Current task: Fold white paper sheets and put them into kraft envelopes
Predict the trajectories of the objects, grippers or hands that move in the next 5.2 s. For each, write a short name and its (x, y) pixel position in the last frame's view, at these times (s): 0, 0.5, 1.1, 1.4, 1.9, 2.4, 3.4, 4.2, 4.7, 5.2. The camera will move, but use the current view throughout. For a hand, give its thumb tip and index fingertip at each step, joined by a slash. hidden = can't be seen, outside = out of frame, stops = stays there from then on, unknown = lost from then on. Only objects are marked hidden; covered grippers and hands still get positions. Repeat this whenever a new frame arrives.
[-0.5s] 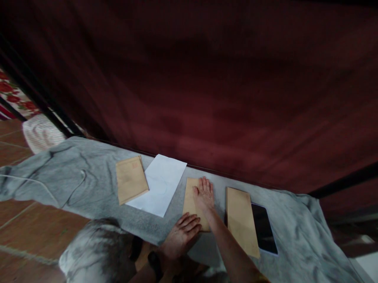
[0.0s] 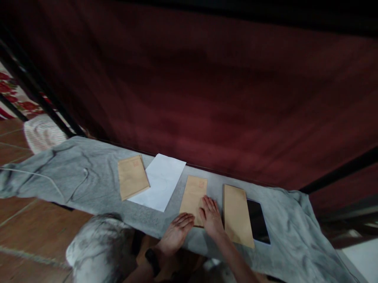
kraft envelope: (193, 200) (193, 200) (193, 201) (193, 201) (194, 200) (193, 202) (194, 200) (195, 199) (195, 198) (202, 202)
left hand: (189, 229)/(198, 225) (193, 227)/(197, 224) (198, 195)/(201, 187) (197, 198)/(201, 189) (195, 214)/(200, 202) (188, 230)/(195, 221) (196, 222)/(200, 212) (198, 219)/(198, 204) (188, 214)/(186, 201) (195, 217)/(192, 202)
right hand: (202, 207)/(203, 196) (201, 191)/(204, 183) (202, 195)/(203, 185) (201, 199)/(202, 189) (197, 215)/(198, 202) (200, 232)/(196, 220) (197, 243)/(196, 228) (196, 242)/(195, 226) (197, 231)/(195, 218) unknown

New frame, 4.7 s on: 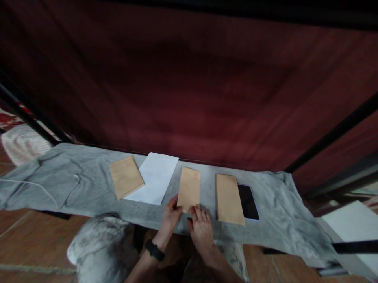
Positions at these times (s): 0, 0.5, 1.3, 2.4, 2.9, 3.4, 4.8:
kraft envelope: (189, 189) (197, 192) (193, 191) stops
left hand: (183, 204)/(182, 193) (190, 206)/(187, 194) (204, 191)/(203, 181) (201, 211)/(203, 196) (197, 234)/(203, 214) (197, 235)/(204, 218) (192, 238)/(197, 217)

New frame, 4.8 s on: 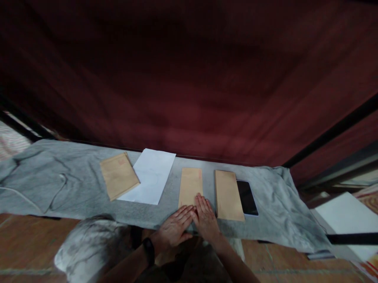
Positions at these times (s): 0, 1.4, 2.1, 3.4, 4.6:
left hand: (191, 237)/(196, 216) (180, 205)/(180, 198) (202, 200)/(200, 188) (200, 205)/(203, 194) (188, 204)/(186, 201)
right hand: (193, 213)/(196, 198) (192, 229)/(195, 212) (191, 228)/(193, 214) (196, 229)/(194, 215) (199, 235)/(197, 213)

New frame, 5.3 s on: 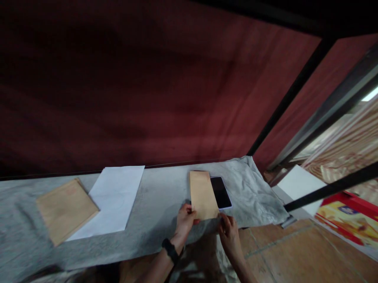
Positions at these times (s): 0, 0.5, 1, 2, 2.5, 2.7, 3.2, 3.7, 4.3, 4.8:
white paper sheet: (112, 200) (112, 200) (112, 200) (112, 200) (112, 200) (112, 200) (112, 200) (112, 201) (122, 207) (158, 208)
left hand: (199, 211)/(195, 211) (195, 215)/(195, 209) (195, 217)/(195, 211) (191, 213)/(188, 204) (190, 192)/(189, 185) (192, 193)/(190, 183) (193, 199)/(189, 186) (124, 223)/(116, 214) (127, 236)/(135, 226) (172, 243)/(171, 223)
right hand: (221, 225)/(220, 216) (218, 218)/(216, 213) (217, 216)/(215, 213) (213, 220)/(213, 211) (208, 175)/(209, 178) (206, 176)/(206, 178) (205, 178)/(207, 177) (154, 229)/(155, 213) (158, 226)/(155, 215) unknown

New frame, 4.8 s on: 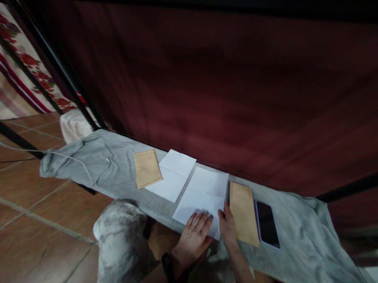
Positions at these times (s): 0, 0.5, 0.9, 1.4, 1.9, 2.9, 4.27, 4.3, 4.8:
left hand: (209, 238)/(213, 220) (198, 229)/(197, 212) (195, 218)/(197, 205) (198, 200)/(202, 189) (203, 181)/(199, 171) (191, 220)/(191, 202) (197, 198)/(197, 185) (197, 197)/(197, 185) (203, 186)/(206, 177)

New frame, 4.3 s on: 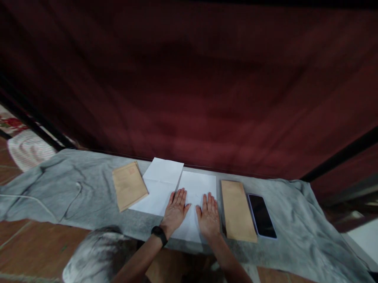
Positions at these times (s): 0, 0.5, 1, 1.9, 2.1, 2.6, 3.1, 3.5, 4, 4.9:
left hand: (189, 205)/(188, 192) (195, 191)/(196, 181) (195, 185)/(192, 174) (189, 228)/(190, 210) (183, 238)/(187, 221) (185, 238)/(190, 223) (200, 255)/(203, 231) (196, 240)/(199, 220) (193, 226)/(193, 209) (194, 219)/(195, 202)
right hand: (198, 207)/(205, 195) (200, 192)/(202, 184) (204, 183)/(210, 176) (197, 225)/(200, 209) (199, 238)/(203, 220) (201, 240)/(203, 222) (194, 210)/(194, 199) (199, 203)/(205, 191) (198, 215)/(203, 201) (195, 215)/(198, 201)

